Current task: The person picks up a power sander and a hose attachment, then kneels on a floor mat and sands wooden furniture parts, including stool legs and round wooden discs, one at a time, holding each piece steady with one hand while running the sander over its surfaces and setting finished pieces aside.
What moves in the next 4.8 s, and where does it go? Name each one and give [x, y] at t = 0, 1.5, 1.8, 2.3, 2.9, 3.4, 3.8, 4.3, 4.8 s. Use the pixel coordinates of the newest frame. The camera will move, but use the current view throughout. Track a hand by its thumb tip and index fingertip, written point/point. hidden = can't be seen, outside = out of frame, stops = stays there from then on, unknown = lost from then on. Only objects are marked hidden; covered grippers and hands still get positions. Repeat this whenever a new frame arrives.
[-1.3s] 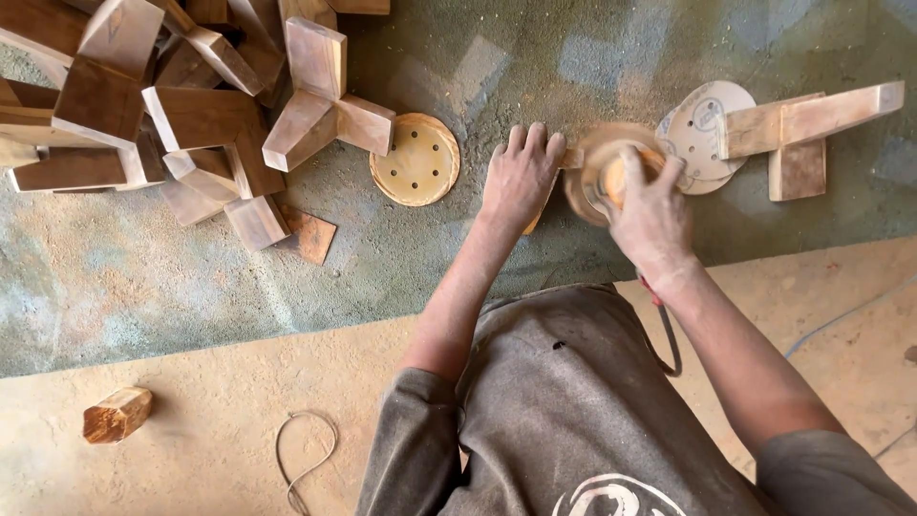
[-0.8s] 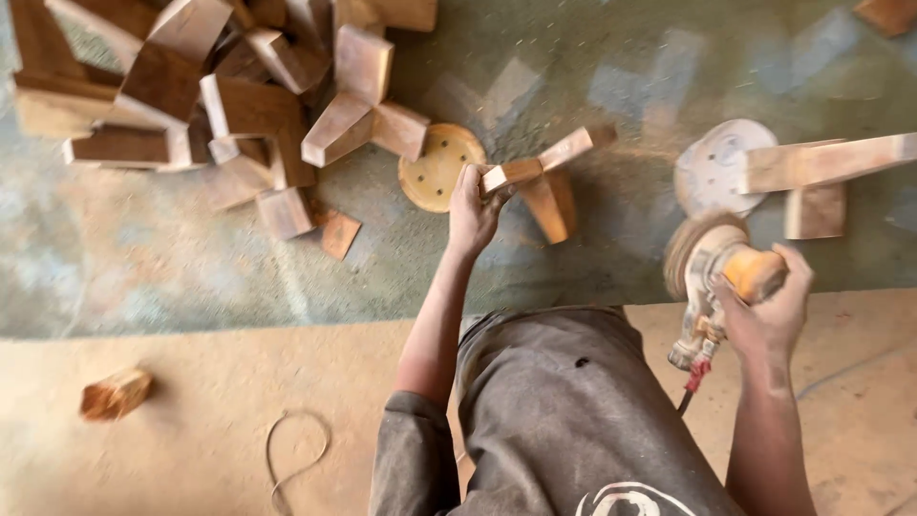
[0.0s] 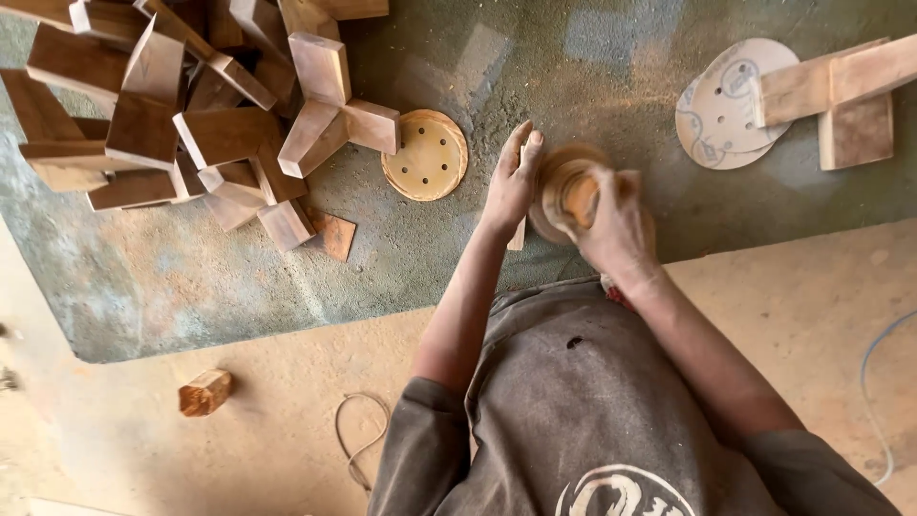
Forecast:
orange orbital power sander with hose: [576, 195] [579, 202] [585, 202] [726, 207] [653, 229] [637, 182] [718, 189] [744, 207] [640, 220]
three-armed wooden furniture leg: [527, 193] [521, 193] [525, 197] [541, 200] [553, 236] [564, 202] [594, 248] [582, 227] [570, 207]
left hand: [535, 138]/[525, 120] [554, 172]/[493, 148] [550, 177]/[500, 148] [526, 265]/[500, 206] [564, 271]/[524, 230] [572, 226]/[555, 193] [571, 241]/[552, 210] [605, 282]/[592, 222] [572, 225]/[558, 194]
right hand: [558, 217]/[602, 161] [583, 214]/[592, 153] [596, 226]/[597, 169] [710, 233]/[772, 185] [653, 266]/[660, 191] [632, 212]/[654, 129] [718, 197]/[749, 119] [740, 243]/[795, 176] [641, 265]/[650, 193]

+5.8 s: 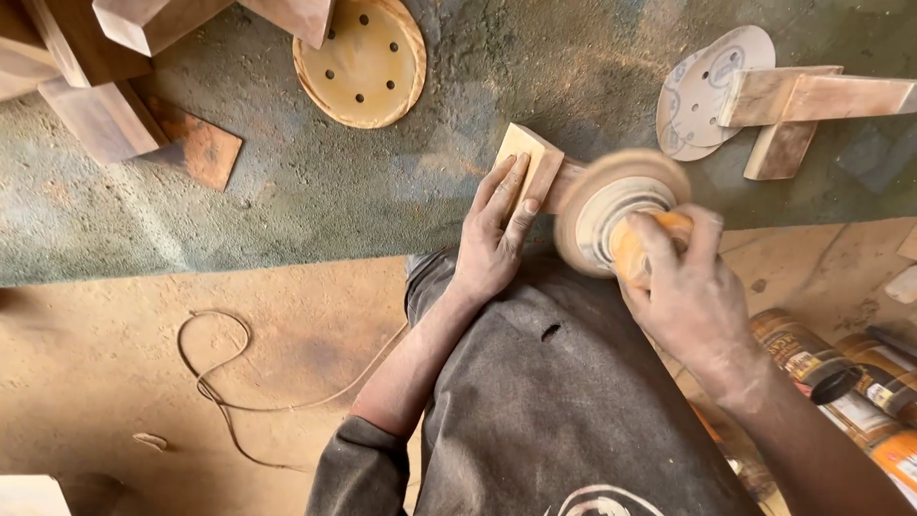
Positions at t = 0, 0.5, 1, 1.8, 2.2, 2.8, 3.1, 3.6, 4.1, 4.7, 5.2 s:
orange orbital power sander with hose: [630, 225] [746, 232] [679, 222] [600, 188] [613, 121] [605, 174] [605, 134] [631, 213] [622, 221] [707, 211] [678, 192]
three-armed wooden furniture leg: [539, 172] [547, 159] [492, 137] [512, 103] [522, 110] [516, 125] [516, 123] [527, 139] [531, 141] [526, 150] [541, 148]
left hand: [535, 204]/[523, 158] [524, 193]/[508, 146] [500, 205]/[436, 119] [496, 160]/[482, 80] [495, 163]/[492, 84] [495, 170]/[494, 102] [495, 165]/[494, 101] [495, 174]/[490, 105] [500, 180]/[495, 112] [500, 182]/[475, 111] [504, 182]/[497, 116]
right hand: [628, 282]/[646, 220] [720, 256]/[791, 218] [662, 252]/[730, 210] [593, 225]/[620, 159] [587, 172]/[642, 87] [603, 226]/[621, 156] [595, 186]/[624, 103] [612, 256]/[653, 197] [611, 266]/[652, 202] [679, 246]/[755, 191] [653, 230]/[711, 163]

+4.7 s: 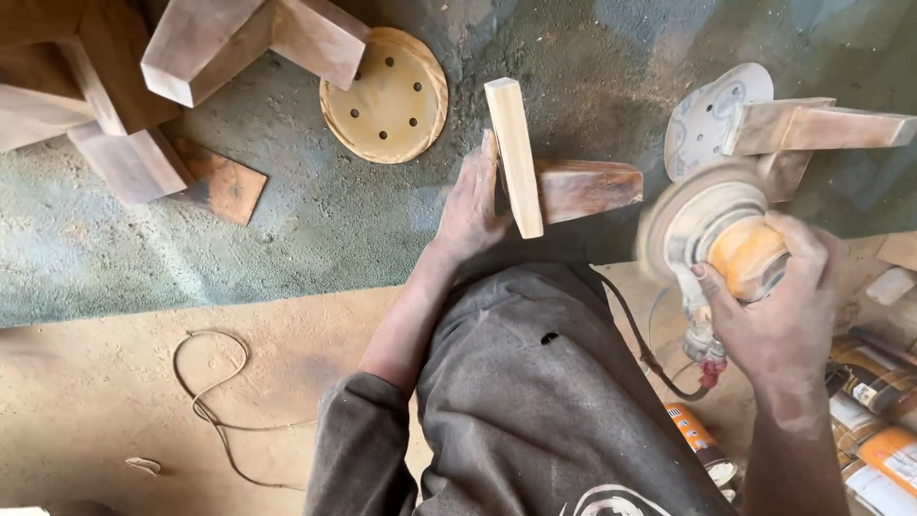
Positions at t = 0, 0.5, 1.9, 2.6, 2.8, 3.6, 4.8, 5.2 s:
orange orbital power sander with hose: [721, 239] [692, 221] [691, 224] [551, 178] [561, 132] [552, 130] [556, 161] [532, 120]
three-armed wooden furniture leg: [537, 175] [553, 175] [535, 178] [485, 124] [479, 126] [464, 121] [466, 116] [461, 106]
left hand: [511, 205]/[489, 139] [515, 206]/[512, 145] [500, 189]/[504, 153] [511, 129]/[450, 82] [506, 125]/[436, 82] [508, 121]/[420, 83] [501, 113]/[443, 51] [507, 104]/[430, 51]
right hand: [693, 272]/[768, 221] [667, 256]/[726, 195] [676, 244]/[737, 192] [540, 210]/[575, 154] [539, 157]/[585, 98] [528, 160]/[580, 99] [529, 193]/[577, 136] [515, 158]/[545, 86]

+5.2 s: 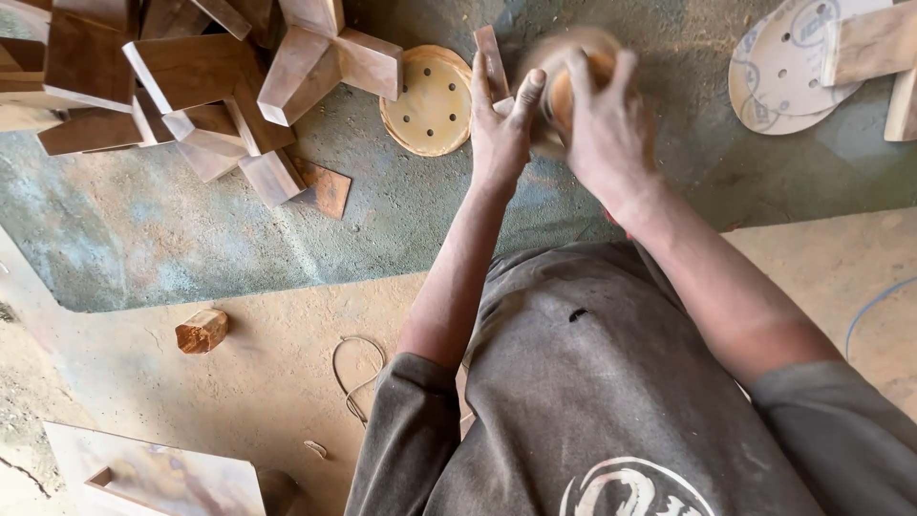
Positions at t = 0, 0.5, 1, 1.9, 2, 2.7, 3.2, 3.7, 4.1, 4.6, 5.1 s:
orange orbital power sander with hose: [576, 93] [654, 108] [735, 177] [717, 162] [714, 162] [662, 184] [686, 175] [787, 207] [653, 179] [720, 98] [778, 188]
three-armed wooden furniture leg: [502, 93] [517, 100] [553, 114] [565, 121] [580, 126] [574, 130] [581, 134] [540, 135] [546, 127] [545, 129] [566, 157]
left hand: [538, 79]/[473, 54] [517, 100]/[474, 36] [537, 187]/[503, 142] [552, 205]/[534, 177] [578, 231]/[577, 198] [575, 172]/[565, 111] [574, 164]/[570, 106] [500, 195]/[488, 173] [526, 188]/[515, 164] [528, 176]/[515, 152] [523, 193]/[513, 176]
right hand: [567, 135]/[581, 56] [633, 134]/[681, 62] [716, 194]/[793, 143] [697, 189]/[772, 124] [699, 192]/[771, 124] [649, 215]/[686, 147] [683, 204]/[698, 149] [767, 234]/[851, 190] [645, 225]/[680, 144] [723, 166]/[748, 72] [765, 217]/[849, 161]

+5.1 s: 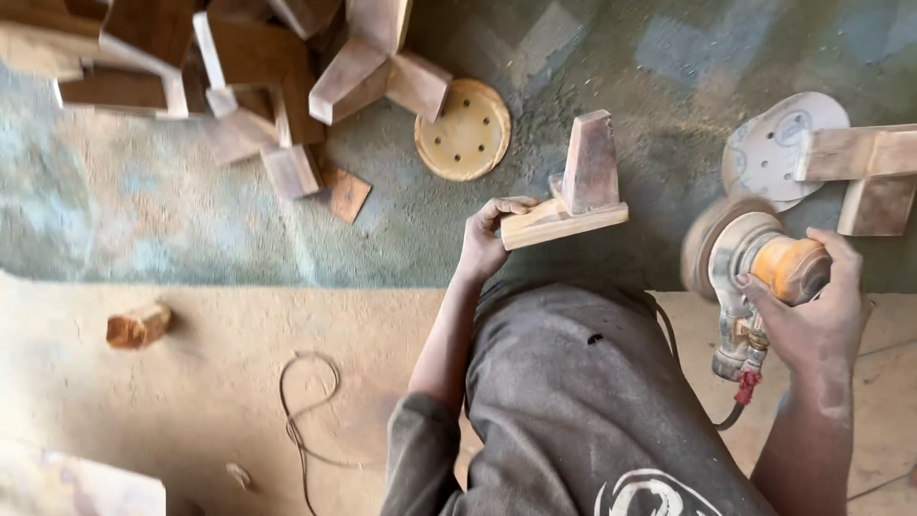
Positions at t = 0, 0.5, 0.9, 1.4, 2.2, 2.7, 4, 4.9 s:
orange orbital power sander with hose: [755, 258] [724, 238] [738, 246] [718, 241] [645, 222] [704, 268] hidden hidden
three-armed wooden furniture leg: [576, 201] [574, 224] [546, 246] [571, 197] [581, 169] [592, 164] [595, 220] [419, 74]
left hand: [531, 227]/[524, 210] [530, 237]/[531, 214] [478, 267]/[496, 226] [549, 237]/[542, 183] [577, 217]/[569, 163] [579, 205]/[572, 155] [560, 254]/[573, 208] [741, 140]/[757, 75]
right hand: [742, 281]/[814, 243] [713, 266]/[776, 223] [725, 274]/[786, 229] [707, 272]/[766, 224] [639, 263]/[669, 201] [687, 282]/[728, 217] unknown

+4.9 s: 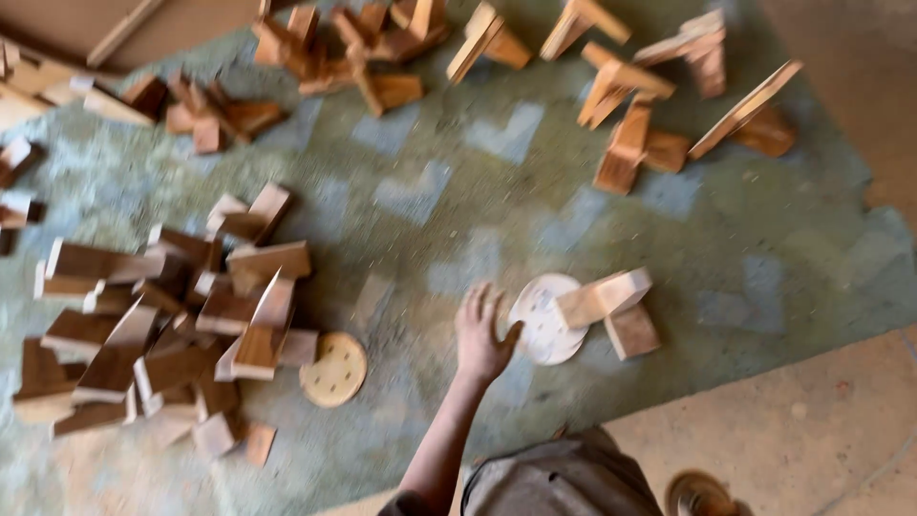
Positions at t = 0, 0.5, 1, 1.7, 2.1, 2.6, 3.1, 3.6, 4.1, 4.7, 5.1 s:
orange orbital power sander with hose: hidden hidden hidden [478, 325] [459, 316] [470, 327] [460, 318] [480, 351] [458, 342] [452, 338] [481, 377]
orange-brown three-armed wooden furniture leg: [635, 148] [658, 134] [473, 256] [408, 364] [410, 367] [409, 368] [414, 367] [402, 365] [415, 368] [404, 368] [412, 364]
left hand: [521, 320]/[498, 283] [664, 115]/[647, 59] [460, 277]/[440, 261] [424, 353]/[407, 328] [432, 358]/[416, 332] [430, 366]/[411, 338] [434, 362]/[413, 339] [437, 370]/[401, 359] [425, 399]/[411, 381] [421, 401]/[402, 382] [438, 390]/[412, 381]

